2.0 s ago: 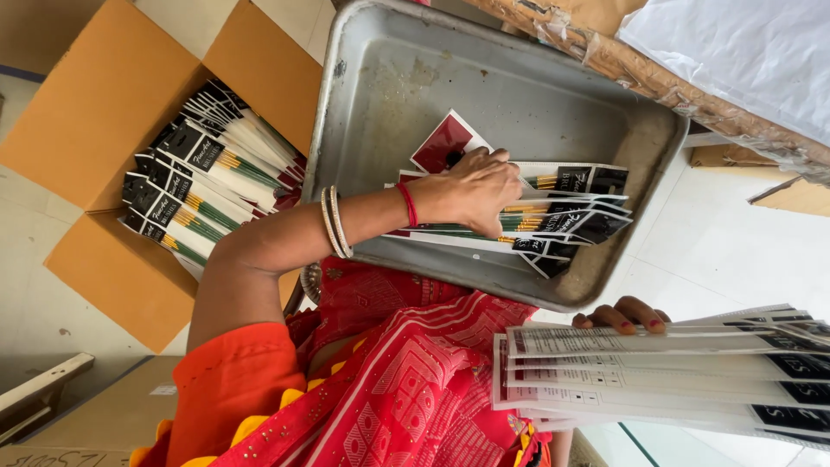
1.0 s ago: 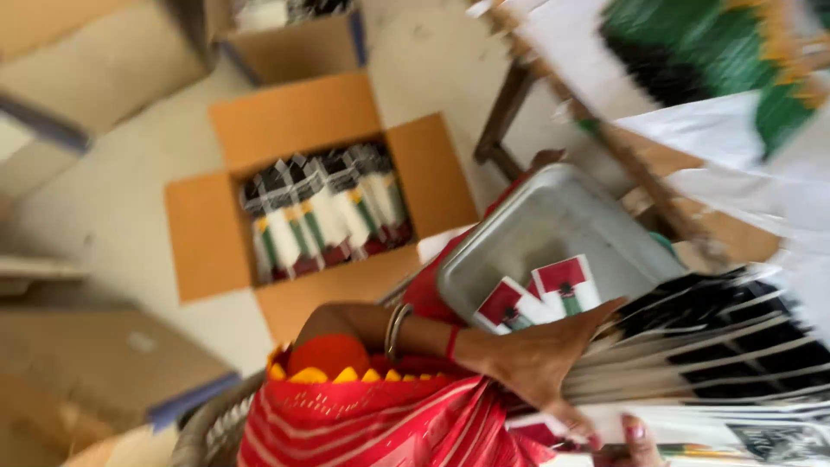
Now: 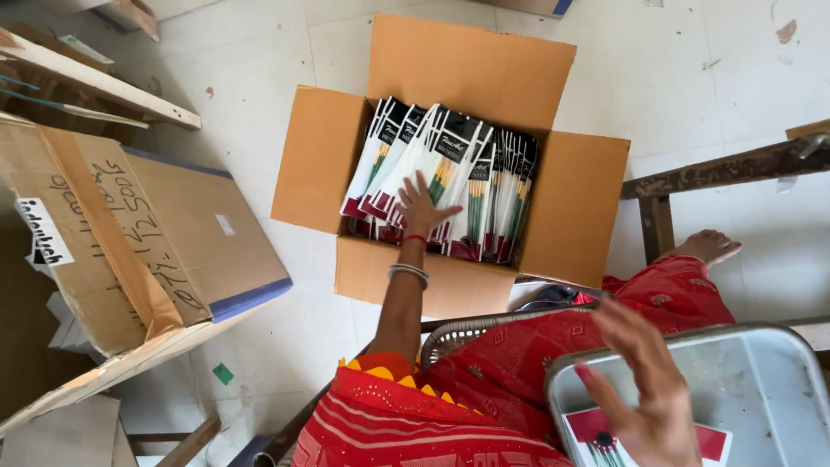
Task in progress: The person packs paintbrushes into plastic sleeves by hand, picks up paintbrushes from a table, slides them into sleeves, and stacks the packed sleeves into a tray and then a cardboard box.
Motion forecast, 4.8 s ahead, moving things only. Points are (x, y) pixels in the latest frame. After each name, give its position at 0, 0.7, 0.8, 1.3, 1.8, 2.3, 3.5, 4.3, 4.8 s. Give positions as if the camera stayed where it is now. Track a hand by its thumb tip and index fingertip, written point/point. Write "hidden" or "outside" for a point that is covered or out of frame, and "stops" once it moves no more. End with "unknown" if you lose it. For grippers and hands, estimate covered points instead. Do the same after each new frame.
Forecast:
thick stack of packed brush sleeves: (421, 169) (448, 148) (452, 151) (479, 156) stops
thin stack of packed brush sleeves: (616, 444) (616, 444) (616, 444) (616, 444) (616, 444) (620, 428) outside outside outside
grey tray: (694, 409) (689, 396) (692, 402) (715, 441) (738, 452) (723, 435) stops
left hand: (461, 214)/(415, 172) (389, 148)/(362, 135) (381, 151)/(362, 140) (374, 159)/(364, 172) (706, 311)/(745, 304) (610, 411)/(629, 412) outside/(665, 465) (670, 463)/(722, 457) outside
right hand: (580, 369)/(596, 315) (566, 440)/(582, 417) (569, 440)/(586, 419) (569, 428)/(588, 410) outside/(612, 462) outside outside outside outside

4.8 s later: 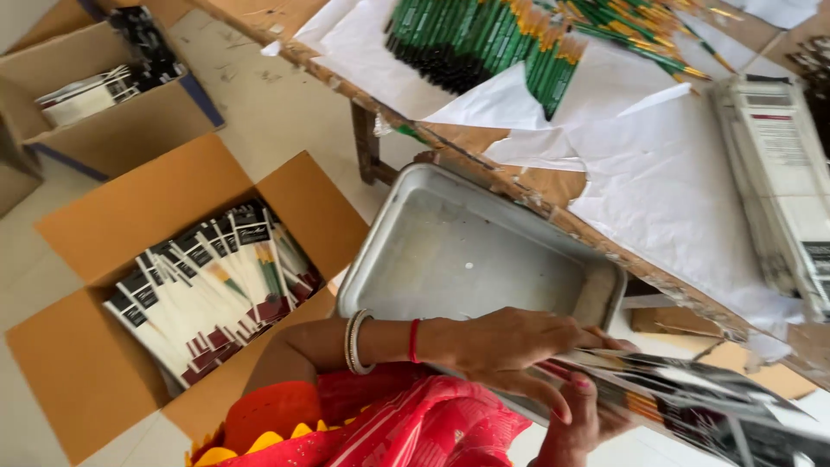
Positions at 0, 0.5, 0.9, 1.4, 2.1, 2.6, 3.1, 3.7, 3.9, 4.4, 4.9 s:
thin stack of packed brush sleeves: (687, 396) (512, 276) (270, 214) (292, 234) (272, 259) stops
grey tray: (480, 279) (480, 279) (480, 279) (518, 294) (479, 315) stops
bunch of green paintbrushes: hidden hidden hidden hidden (554, 88) (576, 110) (711, 182) (716, 193) (715, 195) (711, 189) (718, 183)
left hand: (564, 409)/(609, 341) (503, 305)/(504, 265) (302, 236)/(271, 227) (328, 270)/(324, 254) (504, 115)/(480, 103) (509, 155)/(492, 168) (550, 149)/(546, 156) (738, 192)/(733, 177) (732, 185)/(729, 178) (729, 183)/(723, 175) (713, 151)/(708, 147)
right hand: (580, 372)/(622, 347) (483, 312)/(531, 272) (501, 338)/(504, 313) (466, 384)/(463, 362) (573, 71)/(587, 87) (559, 79)/(580, 89) (656, 196)/(656, 185) (628, 220)/(634, 198) (627, 221)/(634, 199) (626, 219)/(632, 197) (632, 214)/(637, 192)

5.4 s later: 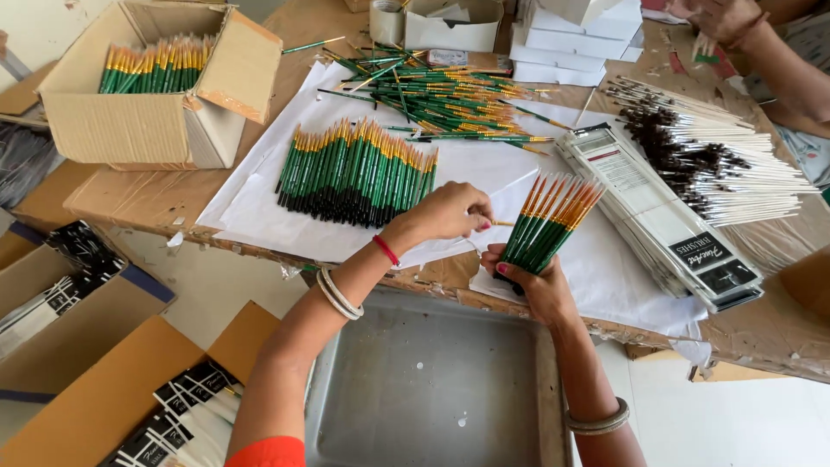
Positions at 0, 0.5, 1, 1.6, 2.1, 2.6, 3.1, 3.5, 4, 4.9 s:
bunch of green paintbrushes: (547, 231) (539, 228) (532, 237) (532, 237) (528, 235) (558, 222) (547, 219) (544, 258) (508, 245) (507, 235)
bunch of green paintbrushes: hidden hidden hidden hidden hidden (477, 239) (251, 222) (253, 235) (235, 224) (235, 224)
left hand: (488, 216)/(488, 216) (523, 171)/(538, 175) (530, 228)/(535, 221) (530, 229)/(532, 219) (523, 224)/(524, 222) (477, 242)/(466, 237) (282, 242)/(249, 217) (277, 248)/(255, 213) (483, 230)/(486, 217) (513, 221)/(512, 221)
right hand: (501, 267)/(494, 250) (494, 269)/(491, 251) (488, 272)/(486, 257) (484, 271)/(484, 259) (483, 269)/(483, 257) (529, 243)/(516, 250) (544, 250)/(529, 259) (527, 263)/(522, 267) (490, 276)/(486, 276) (480, 275)/(474, 260)

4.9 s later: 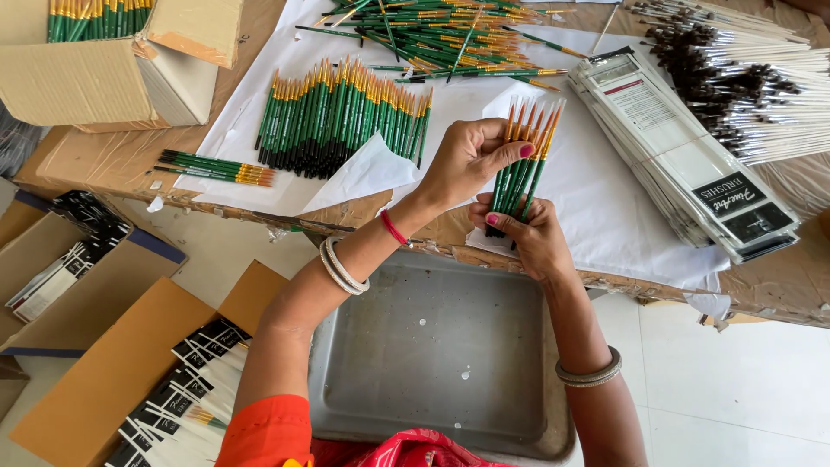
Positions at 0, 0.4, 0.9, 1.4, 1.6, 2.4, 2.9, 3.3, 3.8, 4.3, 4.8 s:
bunch of green paintbrushes: (521, 169) (525, 166) (526, 170) (529, 177) (528, 175) (515, 173) (475, 151) (430, 169) (309, 201) (305, 203) (287, 204)
bunch of green paintbrushes: hidden hidden hidden hidden hidden hidden hidden hidden (416, 137) (434, 149) (491, 103)
single green paintbrush: hidden (507, 159) (487, 49) hidden hidden hidden hidden hidden hidden hidden hidden
left hand: (528, 151)/(527, 152) (515, 164)/(511, 160) (478, 54)/(491, 66) unknown
right hand: (490, 216)/(483, 200) (492, 215)/(487, 199) (491, 214)/(484, 208) (493, 220)/(487, 211) (492, 217)/(486, 209) (490, 217)/(484, 204) (484, 226)/(484, 206) (508, 204)/(501, 195) (491, 203)/(489, 187) (413, 133)/(452, 132) (475, 112)/(484, 115)

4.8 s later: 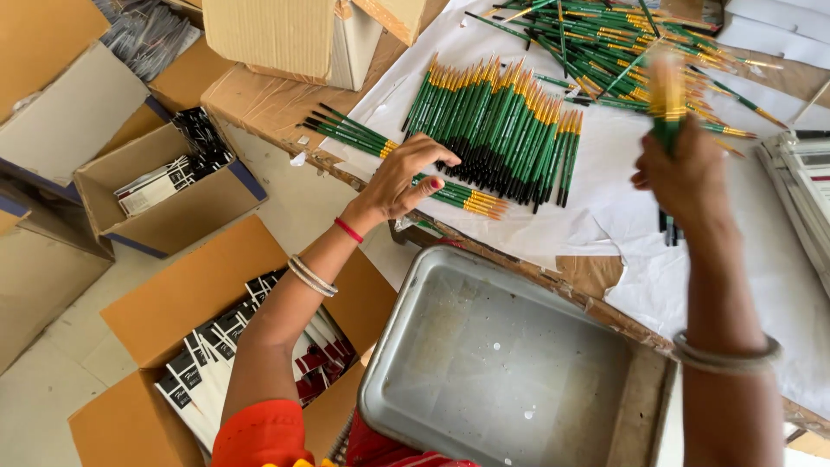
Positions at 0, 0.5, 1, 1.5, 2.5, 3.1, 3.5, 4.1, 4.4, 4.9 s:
bunch of green paintbrushes: (669, 143) (756, 273) (727, 264) (719, 258) (734, 258) (730, 261) (784, 264) (786, 252) (815, 286) (737, 259)
bunch of green paintbrushes: hidden hidden hidden hidden hidden hidden (652, 191) (541, 197) (537, 202) (529, 205)
left hand: (440, 190)/(452, 170) (689, 225)/(697, 220) (723, 243)/(735, 233) (726, 248)/(724, 246) (730, 242)/(741, 232) (726, 250)/(735, 239) (681, 208)/(676, 208) (552, 208)/(536, 193) (553, 217)/(535, 198) (733, 255)/(740, 235)
right hand: (645, 146)/(651, 152) (666, 291)/(660, 278) (646, 291)/(655, 266) (641, 291)/(647, 269) (645, 289)/(649, 264) (643, 290)/(649, 265) (682, 265)/(678, 253) (764, 277)/(713, 264) (753, 279)/(732, 281) (659, 283)/(652, 270)

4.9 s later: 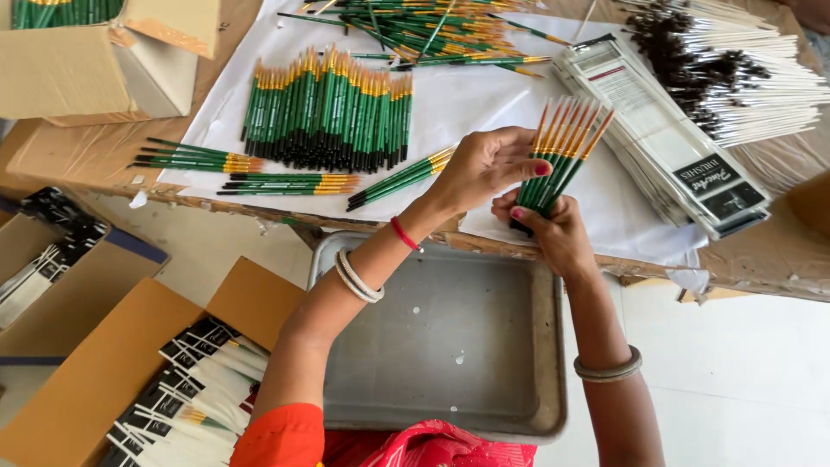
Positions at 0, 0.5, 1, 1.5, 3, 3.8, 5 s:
bunch of green paintbrushes: (555, 166) (546, 166) (549, 164) (552, 168) (545, 166) (521, 146) (452, 172)
single green paintbrush: hidden hidden (527, 152) (478, 115) hidden hidden hidden
left hand: (540, 164)/(546, 145) (558, 158)/(565, 149) (542, 159)/(539, 154) (493, 89)/(493, 94) (569, 155)/(582, 152) (528, 160)/(506, 161) (382, 278)/(374, 271)
right hand: (519, 209)/(511, 200) (509, 213)/(503, 198) (513, 208)/(508, 194) (516, 208)/(509, 204) (512, 213)/(505, 201) (595, 183)/(571, 176) (387, 109)/(411, 99)

